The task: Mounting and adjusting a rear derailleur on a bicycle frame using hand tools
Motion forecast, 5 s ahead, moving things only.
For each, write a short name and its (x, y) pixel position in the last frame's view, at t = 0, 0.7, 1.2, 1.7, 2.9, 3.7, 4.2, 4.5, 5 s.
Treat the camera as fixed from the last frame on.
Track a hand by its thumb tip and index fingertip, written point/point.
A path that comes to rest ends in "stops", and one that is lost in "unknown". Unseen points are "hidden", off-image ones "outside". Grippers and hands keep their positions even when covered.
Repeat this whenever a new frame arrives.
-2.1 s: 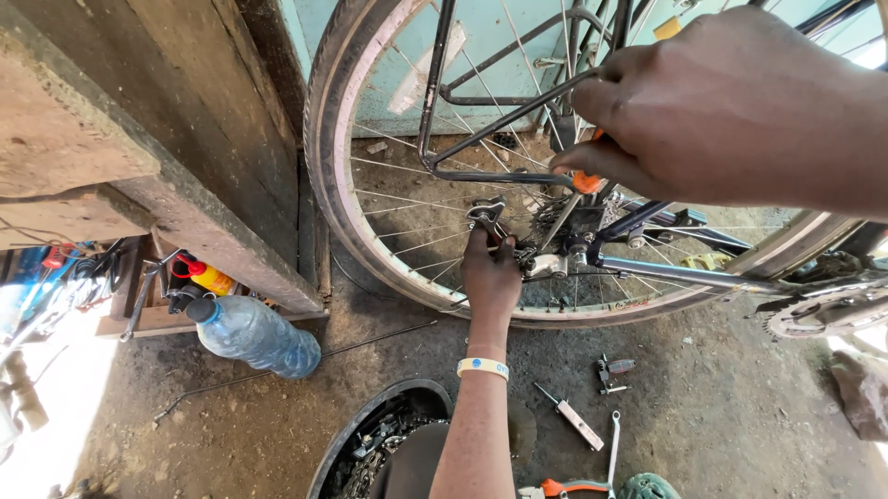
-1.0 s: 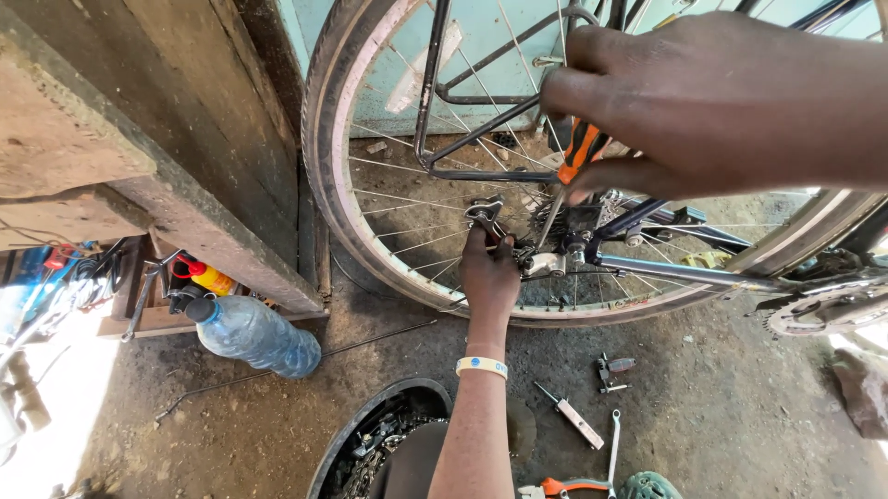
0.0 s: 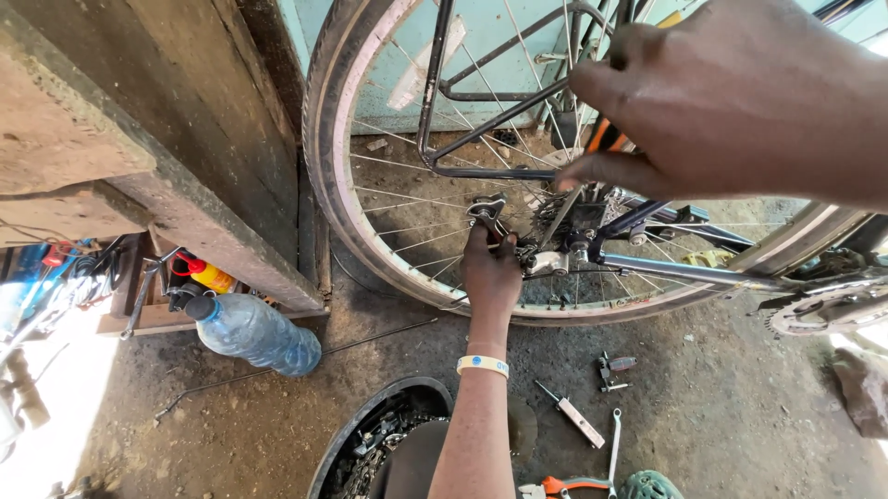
left hand: (512, 236)/(505, 238) (511, 237)/(505, 235) (510, 239)/(506, 240) (509, 237)/(508, 236) (485, 236)/(497, 249) (532, 244)/(479, 225) (536, 252)/(500, 227) (534, 255)/(503, 232) (531, 256)/(505, 233)
right hand: (577, 171)/(621, 92) (594, 186)/(559, 150) (579, 166)/(570, 134) (589, 163)/(571, 133) (586, 157)/(563, 129) (611, 163)/(602, 126) (613, 188)/(606, 146) (600, 164)/(606, 141) (601, 166)/(601, 148)

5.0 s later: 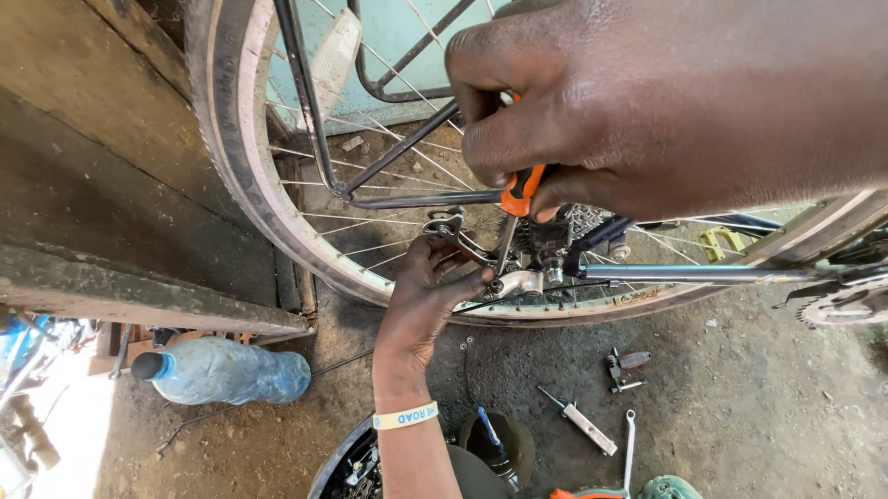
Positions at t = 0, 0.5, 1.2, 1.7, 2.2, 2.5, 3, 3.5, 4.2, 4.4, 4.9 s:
orange and black screwdriver: (515, 208) (513, 215) (505, 208) (493, 205) (473, 207) (497, 210) (495, 210) (504, 207) (491, 205) (506, 209) (504, 208)
left hand: (490, 273)/(464, 246) (493, 271)/(464, 243) (491, 270)/(458, 239) (489, 271)/(457, 238) (490, 269)/(455, 238) (489, 269)/(449, 234) (454, 234)/(466, 228) (445, 225)/(467, 220) stops
right hand: (530, 183)/(526, 161) (506, 207)/(552, 150) (502, 185)/(498, 112) (496, 175)/(466, 125) (483, 227)/(440, 150) (478, 212)/(478, 117) (464, 219)/(502, 122) (476, 208)/(489, 115) (501, 209)/(497, 133) (493, 219)/(506, 125) (478, 220)/(509, 146)

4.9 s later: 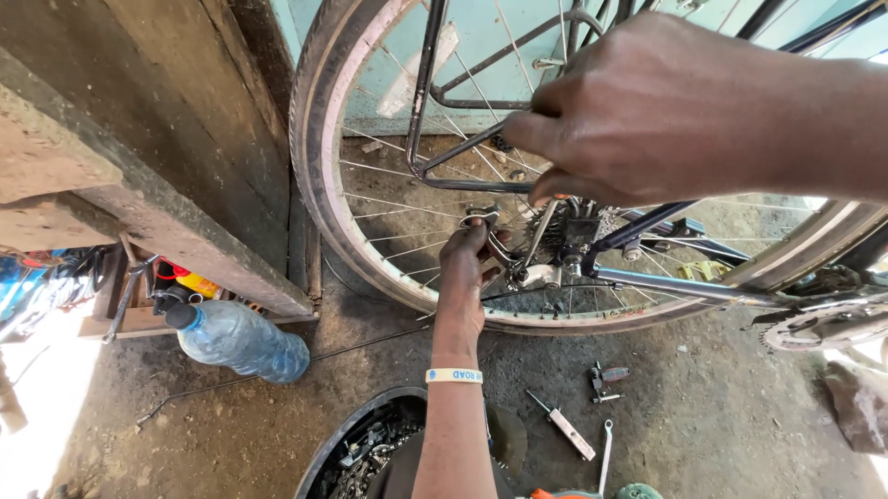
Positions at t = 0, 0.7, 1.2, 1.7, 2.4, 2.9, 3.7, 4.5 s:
orange and black screwdriver: (558, 197) (547, 185) (545, 193) (538, 188) (540, 184) (547, 189) (549, 207) (537, 200)
right hand: (535, 204)/(569, 147) (563, 152)/(517, 129) (545, 187)/(518, 142) (546, 182)/(493, 126) (544, 186)/(540, 159) (561, 169)/(540, 136) (531, 195)/(579, 133) (513, 185)/(529, 133)

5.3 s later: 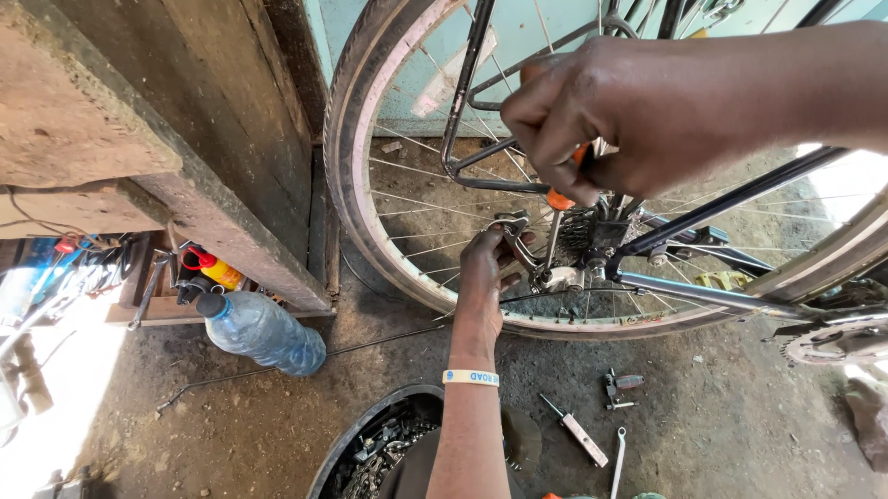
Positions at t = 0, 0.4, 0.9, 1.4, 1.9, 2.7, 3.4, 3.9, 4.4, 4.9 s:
orange and black screwdriver: (559, 204) (574, 192) (566, 195) (563, 194) (571, 196) (568, 210) (760, 316) (626, 396) (585, 398) (596, 394)
left hand: (497, 234)/(516, 223) (494, 231)/(515, 226) (495, 236)/(517, 229) (495, 238)/(513, 229) (504, 248)/(517, 243) (502, 264)/(507, 242) (503, 248)/(502, 258) (552, 276)/(550, 264) (542, 292)/(551, 261) (536, 289)/(552, 259)
right hand: (582, 186)/(590, 194) (584, 180)/(569, 176) (565, 190)/(531, 132) (546, 183)/(541, 117) (563, 187)/(571, 147) (574, 170)/(561, 187) (716, 321)/(739, 321) (635, 383)/(636, 376) (614, 410)/(612, 408) (613, 399)/(611, 395)

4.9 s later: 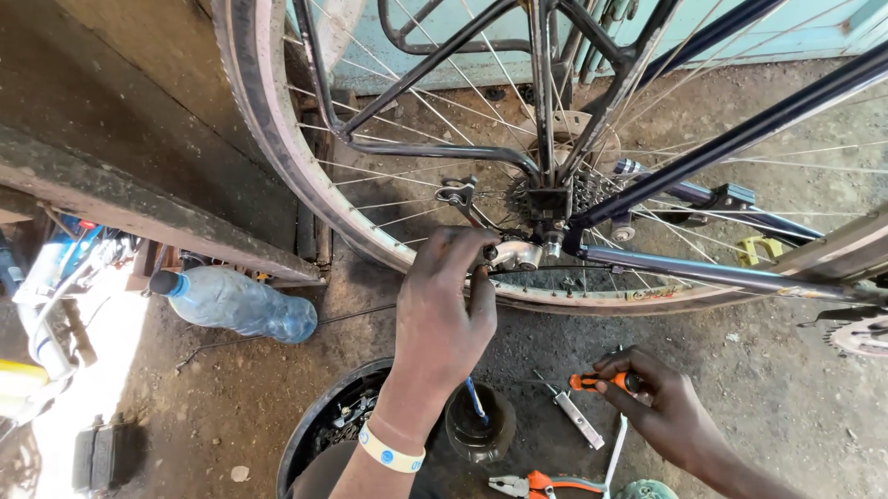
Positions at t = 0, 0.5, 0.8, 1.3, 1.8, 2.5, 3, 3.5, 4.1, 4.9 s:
orange and black screwdriver: (576, 383) (589, 390) (599, 407) (590, 406) (576, 420) (576, 420) (570, 402) (584, 393) stops
silver folding hex key multi-tool: (579, 420) (579, 420) (579, 420) (579, 420) (579, 420) (579, 420) (579, 420) (575, 411) (570, 454) (629, 428)
left hand: (477, 273)/(495, 239) (480, 274)/(487, 241) (483, 297)/(478, 279) (481, 306)/(492, 292) (480, 269)/(461, 227) (503, 269)/(502, 229) (522, 273)/(517, 233) (517, 271)/(521, 243) stops
right hand: (600, 387)/(600, 383) (613, 407)/(603, 388) (618, 415)/(606, 403) (602, 412)/(598, 391) (658, 313)/(669, 288) (573, 379)/(578, 357) (565, 418)/(569, 396) (565, 428)/(590, 407) (565, 461)/(565, 461) (612, 445)/(632, 444)

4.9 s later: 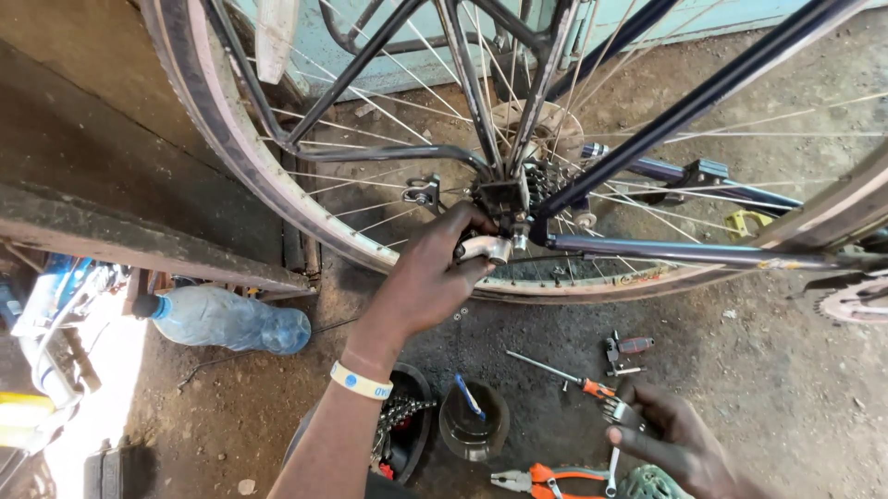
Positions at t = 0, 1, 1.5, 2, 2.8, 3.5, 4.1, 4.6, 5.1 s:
silver folding hex key multi-tool: (624, 414) (641, 372) (765, 353) (757, 219) (756, 201) (612, 327) (500, 360) (511, 381) (538, 348)
silver and black rear derailleur: (466, 245) (465, 238) (463, 246) (460, 256) (464, 245) (463, 244) (462, 245) (398, 225) (398, 225)
left hand: (489, 269)/(497, 233) (495, 254)/(498, 244) (490, 257)/(477, 212) (483, 267)/(456, 224) (489, 261)/(491, 217) (485, 263)/(493, 240) (478, 264)/(486, 235) (469, 319)/(471, 308) (524, 350)/(520, 336)
right hand: (608, 433)/(629, 430) (637, 394)/(632, 382) (701, 352)/(685, 319) (740, 226)/(685, 239) (756, 204)/(699, 233) (579, 320)/(603, 370) (526, 294)/(498, 321) (583, 319)/(565, 325) (594, 308)/(571, 311)

